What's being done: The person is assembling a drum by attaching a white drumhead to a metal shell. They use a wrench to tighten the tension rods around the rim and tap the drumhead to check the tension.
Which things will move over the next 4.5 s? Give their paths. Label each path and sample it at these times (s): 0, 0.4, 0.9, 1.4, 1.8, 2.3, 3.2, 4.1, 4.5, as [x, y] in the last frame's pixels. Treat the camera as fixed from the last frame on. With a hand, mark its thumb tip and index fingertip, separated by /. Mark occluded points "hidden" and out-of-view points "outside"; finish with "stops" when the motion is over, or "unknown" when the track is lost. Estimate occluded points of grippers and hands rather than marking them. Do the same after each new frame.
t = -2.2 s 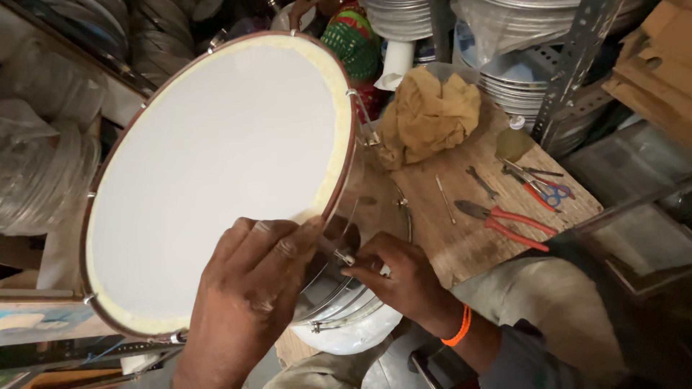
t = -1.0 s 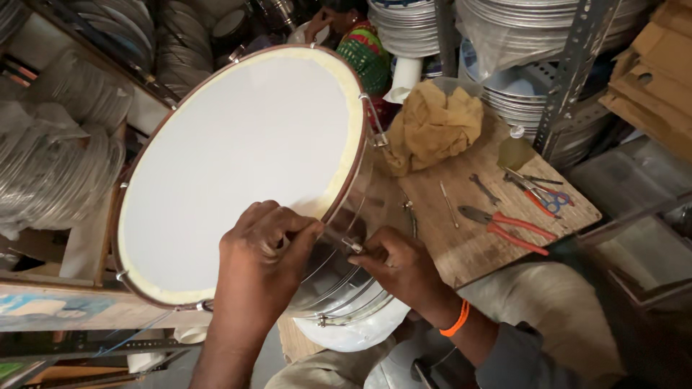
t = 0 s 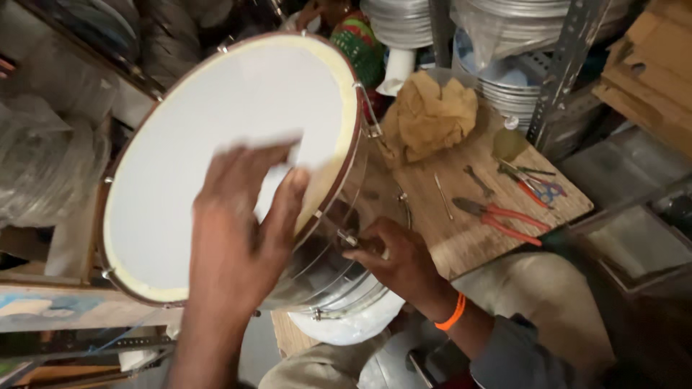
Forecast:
metal drum with white drumhead: [254, 184] [247, 189] [263, 193] [257, 195] [248, 203] [214, 203] [247, 196] [241, 195] [239, 190]
left hand: [309, 176]/[293, 157] [432, 182]/[398, 94] [431, 170]/[390, 95] [434, 168]/[390, 99] [437, 165]/[389, 98] [394, 228]/[372, 172] [267, 339]/[223, 327] [139, 300]/[160, 270] [67, 289]/[52, 269]
right hand: [348, 257]/[367, 241] [363, 250]/[367, 243] [359, 251]/[368, 243] [356, 252]/[369, 238] [358, 248]/[362, 236] [390, 249]/[387, 236] [377, 143]/[375, 123] [363, 225]/[365, 213] [361, 243]/[368, 220]

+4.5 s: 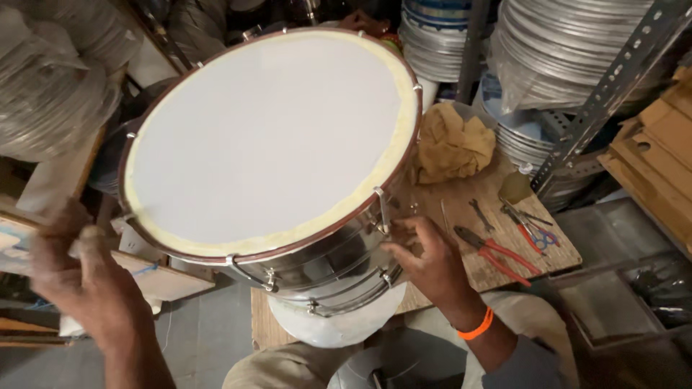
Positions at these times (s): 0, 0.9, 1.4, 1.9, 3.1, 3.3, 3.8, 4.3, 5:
metal drum with white drumhead: [281, 171] [280, 168] [283, 173] [270, 153] [259, 153] [260, 151] [282, 167] [288, 169] [263, 183]
left hand: [108, 227]/[99, 204] [349, 218]/[347, 201] [65, 175]/[81, 168] [123, 140]/[133, 170] [127, 135]/[131, 135] [99, 134]/[101, 129] [332, 220]/[337, 193] [207, 189]/[209, 167] [139, 139]/[149, 143]
right hand: [387, 246]/[399, 225] [394, 223]/[397, 199] [542, 201]/[546, 143] [625, 181]/[639, 105] [400, 108]/[382, 52] [435, 152]/[435, 138] [366, 214]/[376, 206] [552, 211]/[540, 156] [404, 152]/[378, 65]

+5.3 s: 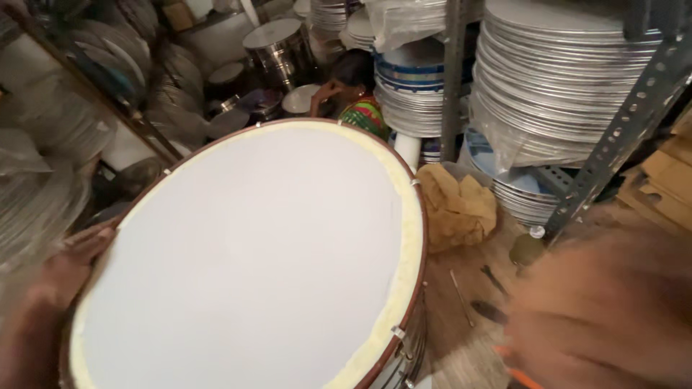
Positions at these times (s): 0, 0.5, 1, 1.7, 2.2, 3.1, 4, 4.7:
metal drum with white drumhead: [251, 265] [243, 274] [255, 271] [262, 284] [274, 278] [268, 277] [269, 279] [256, 282]
left hand: [107, 229]/[120, 223] [95, 221]/[111, 223] [286, 363]/[283, 334] [371, 361]/[385, 314] [477, 260]/[457, 181] [481, 258]/[446, 186] outside [55, 360]/[104, 320]
right hand: [383, 340]/[336, 179] [438, 250]/[397, 162] [388, 348]/[409, 322] [391, 351]/[401, 337] [385, 349]/[405, 340] [391, 351]/[404, 340] [398, 328]/[396, 312] outside

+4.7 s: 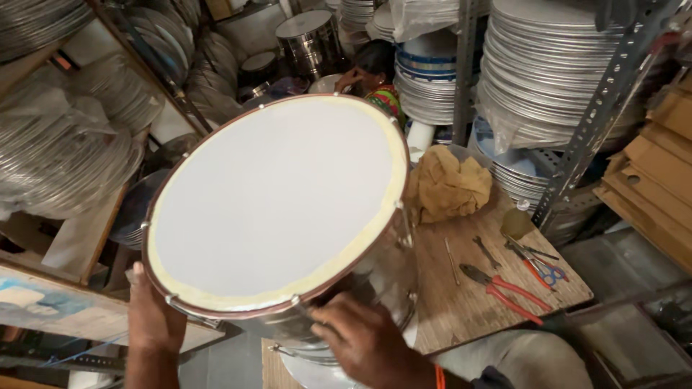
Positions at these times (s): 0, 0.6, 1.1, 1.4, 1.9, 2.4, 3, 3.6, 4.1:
metal drum with white drumhead: [283, 225] [291, 222] [293, 225] [285, 225] [279, 223] [302, 215] [280, 217] [268, 219] [280, 219]
left hand: [135, 268]/[166, 249] [137, 203]/[162, 199] [140, 205]/[161, 204] [137, 206]/[161, 205] [209, 254]/[201, 244] [371, 245]/[366, 222] [135, 181]/[158, 182] [126, 184]/[145, 195] [128, 169]/[138, 165]
right hand: [314, 330]/[314, 314] [301, 264]/[309, 186] [272, 276]/[279, 165] [250, 256]/[243, 161] [411, 279]/[422, 261] [413, 263]/[413, 238] [503, 189]/[511, 92] [423, 151]/[438, 95] [439, 140]/[420, 108]

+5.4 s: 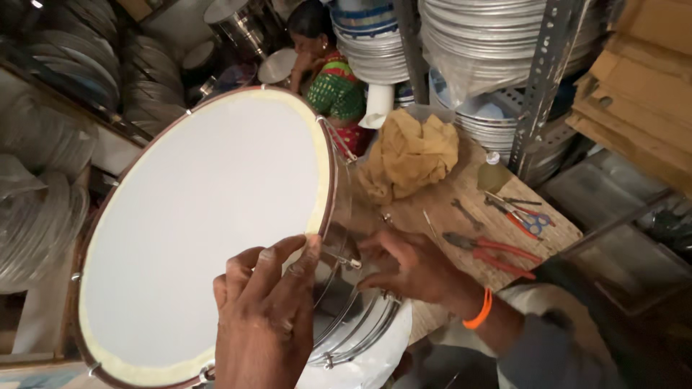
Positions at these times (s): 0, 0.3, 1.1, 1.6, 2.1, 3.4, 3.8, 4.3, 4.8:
metal drum with white drumhead: [227, 243] [230, 241] [224, 238] [232, 241] [229, 241] [226, 243] [245, 238] [240, 256] [253, 248]
left hand: [303, 282]/[318, 239] [303, 281]/[318, 240] [305, 281]/[319, 243] [306, 282]/[317, 247] [309, 284]/[320, 245] [313, 281]/[316, 242] outside/[143, 380] [228, 387]/[191, 365] [136, 354]/[159, 317]
right hand: [363, 283]/[369, 253] [362, 275]/[369, 262] [360, 276]/[369, 266] [360, 285]/[369, 262] [361, 277]/[366, 262] [367, 270]/[366, 256] [375, 257]/[369, 239] [359, 261]/[360, 249] [317, 359]/[301, 330]

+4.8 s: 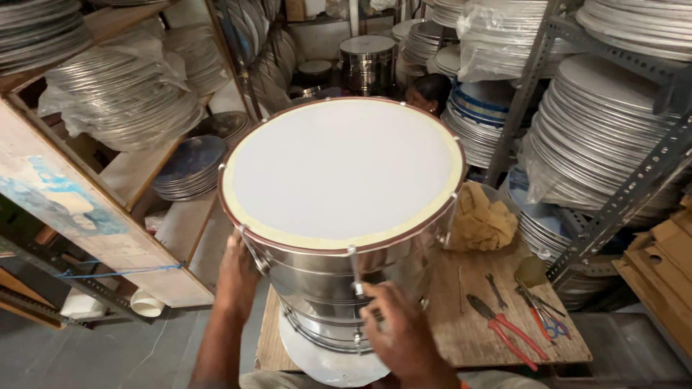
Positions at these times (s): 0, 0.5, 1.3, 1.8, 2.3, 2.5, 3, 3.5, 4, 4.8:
metal drum with white drumhead: [343, 214] [351, 205] [353, 196] [362, 199] [355, 199] [358, 199] [359, 203] [354, 202] [353, 203] [345, 208]
left hand: [231, 237]/[247, 225] [213, 209]/[212, 195] [510, 214]/[501, 157] [507, 226]/[498, 170] [507, 229]/[500, 169] [508, 229]/[499, 170] [512, 225]/[502, 171] [473, 202]/[461, 149] [291, 325]/[256, 290] [231, 259]/[245, 241]
right hand: [364, 315]/[364, 286] [410, 311]/[407, 300] [420, 274]/[431, 269] [419, 282]/[437, 276] [422, 283]/[424, 282] [423, 285]/[427, 272] [426, 276]/[431, 272] [446, 275]/[443, 258] [427, 263]/[429, 252] [360, 297]/[363, 279]

